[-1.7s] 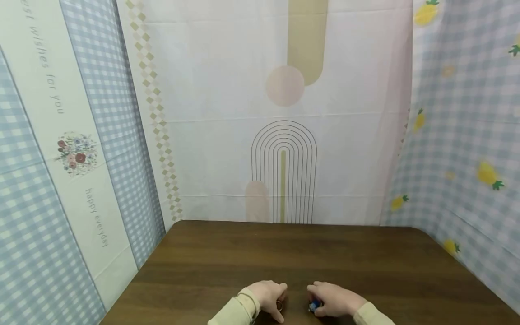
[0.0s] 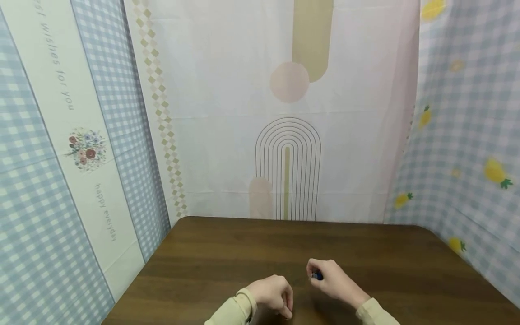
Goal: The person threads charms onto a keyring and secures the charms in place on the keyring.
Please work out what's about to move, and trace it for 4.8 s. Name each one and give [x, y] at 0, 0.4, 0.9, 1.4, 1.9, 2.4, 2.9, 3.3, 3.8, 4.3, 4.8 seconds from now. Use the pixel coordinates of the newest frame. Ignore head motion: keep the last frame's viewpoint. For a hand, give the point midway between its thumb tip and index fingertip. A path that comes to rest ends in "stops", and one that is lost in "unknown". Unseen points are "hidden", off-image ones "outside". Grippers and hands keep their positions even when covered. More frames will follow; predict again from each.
gold metal keyring: [287, 295] [290, 284] [292, 267] [295, 252] [293, 250] [296, 254] [294, 254] hidden hidden hidden [292, 254]
small blue charm: [317, 275] [312, 262] [310, 253] [309, 251] [304, 252] [304, 255] [299, 259] [295, 265] [294, 268] [304, 261] [298, 263]
left hand: [290, 314] [299, 280] [302, 268] [295, 250] [296, 247] [299, 248] [299, 249] [298, 253] [293, 255] [296, 248] [296, 248]
right hand: [311, 277] [302, 259] [300, 246] [301, 247] [299, 242] [299, 234] [299, 242] [297, 248] [295, 251] [297, 250] [299, 250]

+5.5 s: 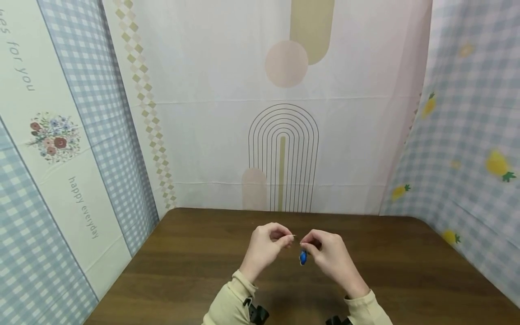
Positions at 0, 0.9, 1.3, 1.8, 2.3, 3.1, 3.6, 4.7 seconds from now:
small blue charm: [303, 258] [301, 249] [301, 245] [302, 245] [315, 243] [314, 246] [311, 253] [314, 250]
left hand: [295, 237] [297, 234] [296, 229] [299, 227] [297, 230] [294, 233] [293, 242] [298, 243]

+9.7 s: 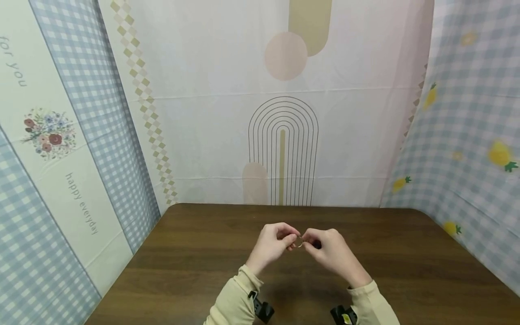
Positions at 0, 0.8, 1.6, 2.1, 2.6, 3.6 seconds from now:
gold metal keyring: [297, 242] [302, 232] [299, 234] [302, 230] [300, 238] [301, 239]
right hand: [305, 243] [309, 233] [306, 234] [307, 230] [306, 240] [307, 239]

